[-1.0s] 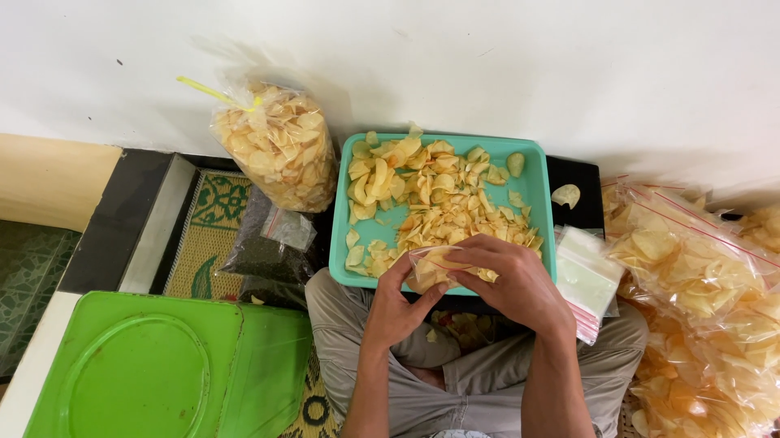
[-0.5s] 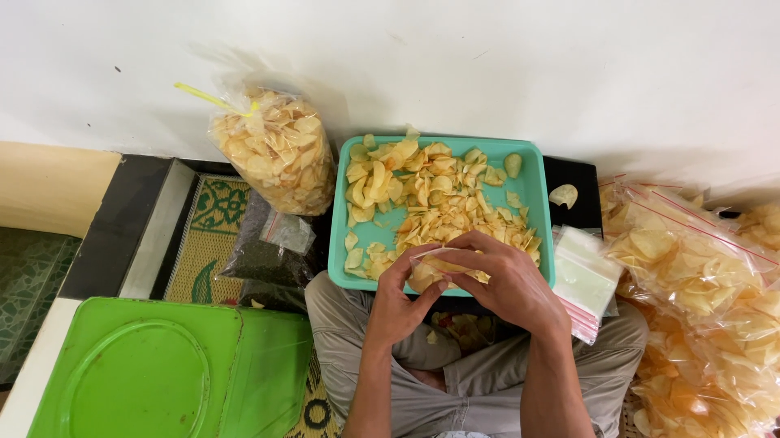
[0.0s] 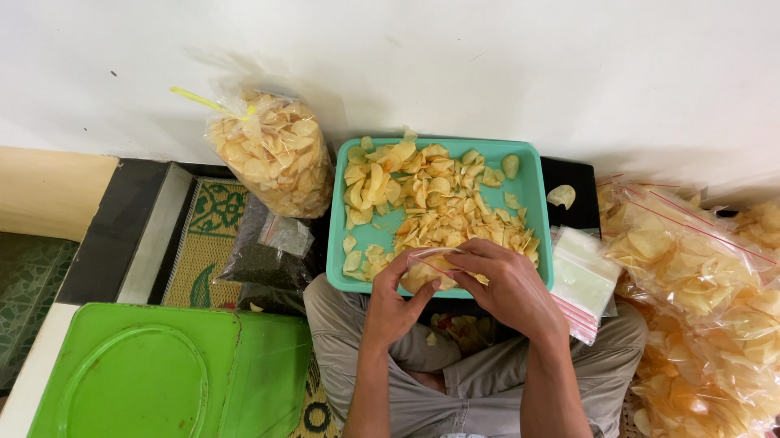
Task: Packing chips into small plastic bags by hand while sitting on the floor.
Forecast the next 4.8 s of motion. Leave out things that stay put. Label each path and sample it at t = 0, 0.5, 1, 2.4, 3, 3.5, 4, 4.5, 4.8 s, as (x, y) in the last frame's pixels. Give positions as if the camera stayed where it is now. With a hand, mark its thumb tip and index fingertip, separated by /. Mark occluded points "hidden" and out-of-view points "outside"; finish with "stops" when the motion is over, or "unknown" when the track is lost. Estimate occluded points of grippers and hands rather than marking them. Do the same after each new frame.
small clear zip bag of chips: (430, 271) (415, 258) (419, 261) (427, 267) (427, 263) (423, 262) (419, 271) (428, 289) (433, 302)
pinch of yellow chips: hidden hidden (455, 195) (460, 270) hidden hidden hidden hidden hidden
left hand: (440, 277)/(436, 247) (427, 257)/(423, 285) (411, 259)/(421, 275) (419, 276)/(422, 278) (432, 275)/(433, 282) (415, 260)/(431, 280) (421, 269)/(414, 249) (423, 271)/(423, 270) (430, 273)/(427, 275)
right hand: (456, 272)/(447, 268) (432, 270)/(422, 265) (448, 201)/(450, 191) (440, 274)/(446, 276) (437, 264)/(446, 264) (437, 257)/(426, 251) (445, 276)/(436, 272) (455, 281)/(457, 279) (463, 272)/(459, 276)

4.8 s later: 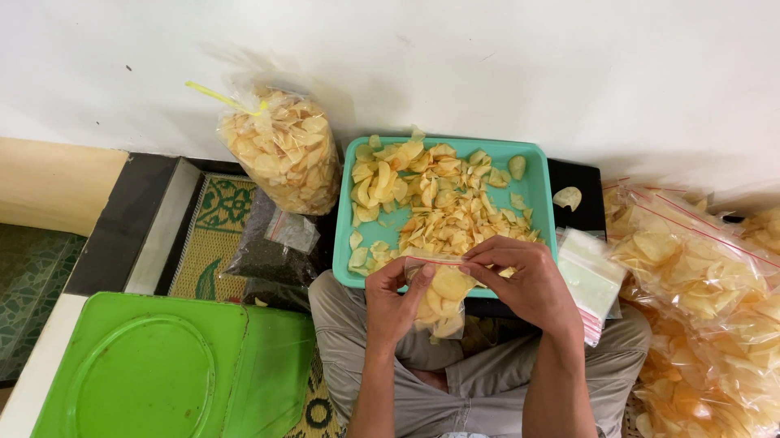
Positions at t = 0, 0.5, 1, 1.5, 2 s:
small clear zip bag of chips: (439, 296) (438, 291) (452, 306) (456, 312) (461, 309)
left hand: (436, 267)/(433, 269) (426, 273)/(427, 270) (431, 278)/(436, 275) (437, 279)/(440, 277) (460, 291)/(458, 283)
right hand: (469, 267)/(465, 271) (473, 269)/(471, 268) (487, 281)/(489, 283) (472, 280)/(477, 282) (467, 287)/(467, 287)

